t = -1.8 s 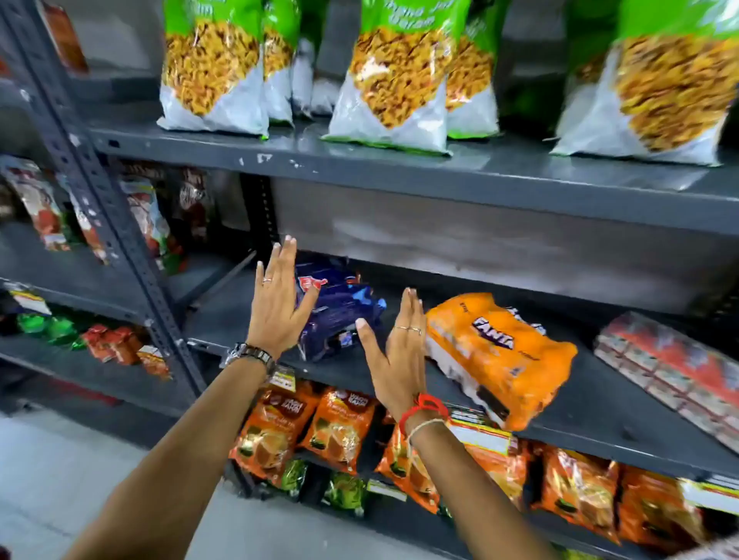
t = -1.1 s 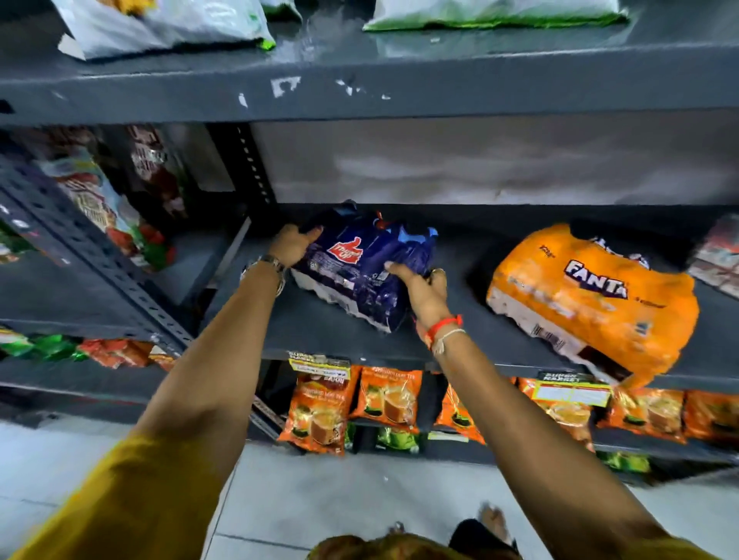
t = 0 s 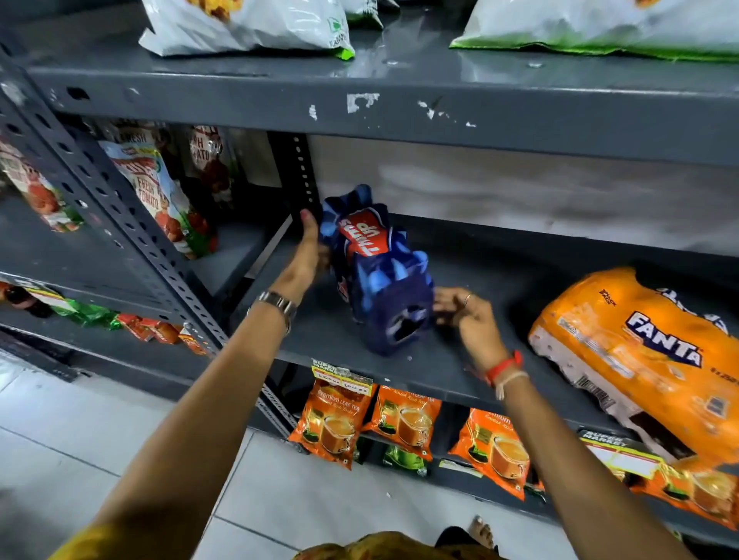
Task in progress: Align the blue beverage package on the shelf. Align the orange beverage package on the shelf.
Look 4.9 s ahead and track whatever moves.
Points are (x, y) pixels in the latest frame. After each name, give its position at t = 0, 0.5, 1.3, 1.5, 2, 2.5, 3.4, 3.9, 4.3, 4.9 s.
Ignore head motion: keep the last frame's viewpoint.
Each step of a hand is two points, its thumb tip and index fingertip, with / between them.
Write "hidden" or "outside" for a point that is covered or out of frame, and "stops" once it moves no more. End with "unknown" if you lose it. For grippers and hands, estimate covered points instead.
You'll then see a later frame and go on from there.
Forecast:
blue Thums Up bottle multipack: (375, 270) (366, 276) (362, 289) (367, 300) (357, 298) stops
orange Fanta bottle multipack: (652, 360) (652, 360) (652, 360) (652, 360) (652, 360) (644, 353) (643, 311) (653, 319) (641, 309) (639, 308)
left hand: (306, 213)/(348, 248) (417, 193)/(391, 226) (296, 281)/(291, 278) (298, 296)/(288, 293) (469, 280)/(445, 237) (600, 307)/(586, 320) (610, 348)/(592, 347) (664, 206)/(624, 252) (713, 220)/(651, 262) (560, 269)/(583, 273)
right hand: (455, 321)/(431, 301) (345, 343)/(328, 302) (442, 293)/(432, 291) (449, 309)/(437, 303) (663, 359)/(697, 326) (709, 386)/(721, 387) outside/(727, 291) (698, 419)/(693, 391) (609, 394)/(578, 339) (714, 315)/(714, 299)

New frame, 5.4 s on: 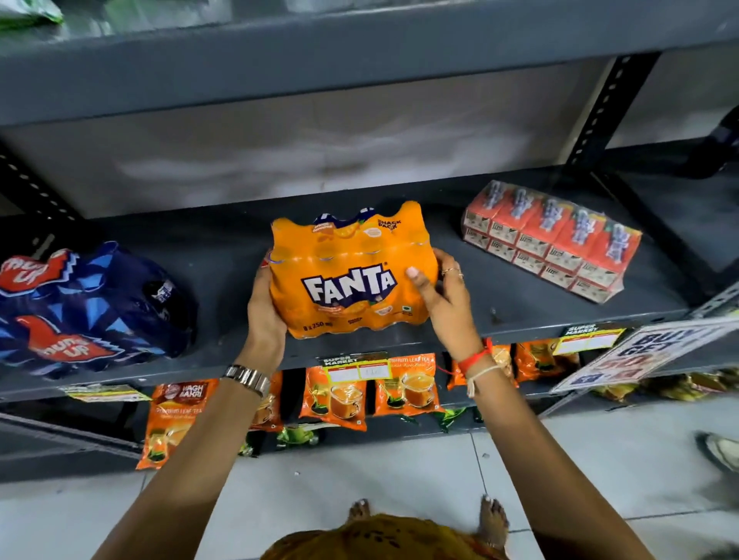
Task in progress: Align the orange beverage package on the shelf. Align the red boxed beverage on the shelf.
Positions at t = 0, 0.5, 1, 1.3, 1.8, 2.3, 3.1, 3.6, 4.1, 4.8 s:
red Maaza juice carton multipack: (551, 240) (545, 235) (521, 237) (512, 233) (519, 240) (547, 245) (532, 245) (552, 274) (572, 279) (572, 279)
left hand: (268, 262)/(291, 256) (450, 183)/(417, 141) (499, 211)/(496, 226) (492, 234)/(468, 227) (495, 265)/(461, 247) (564, 177)/(548, 195) (511, 239)/(495, 229) (531, 268)/(514, 254) (501, 292)/(494, 280) (256, 254)/(304, 255)
right hand: (410, 267)/(422, 248) (595, 247)/(633, 267) (601, 236)/(598, 226) (603, 240)/(615, 208) (630, 215)/(637, 193) (642, 285)/(643, 275) (642, 225)/(635, 226) (675, 265)/(680, 263) (619, 326)/(634, 313) (429, 247)/(400, 257)

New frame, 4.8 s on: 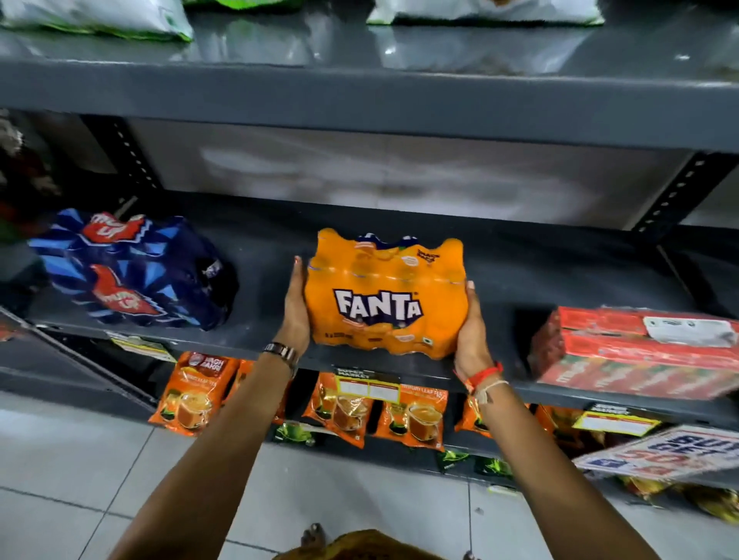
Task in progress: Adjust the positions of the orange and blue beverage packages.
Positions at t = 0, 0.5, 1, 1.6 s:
blue Thums Up bottle multipack: (133, 271) (133, 271) (133, 271) (162, 275)
orange Fanta bottle multipack: (385, 296) (359, 304) (370, 303) (370, 303)
left hand: (299, 255)/(342, 265) (272, 269)/(309, 277) (62, 317)/(92, 315) (45, 266)/(68, 265)
right hand: (463, 286)/(433, 289) (446, 296)/(426, 289) (212, 318)/(212, 304) (190, 253)/(200, 248)

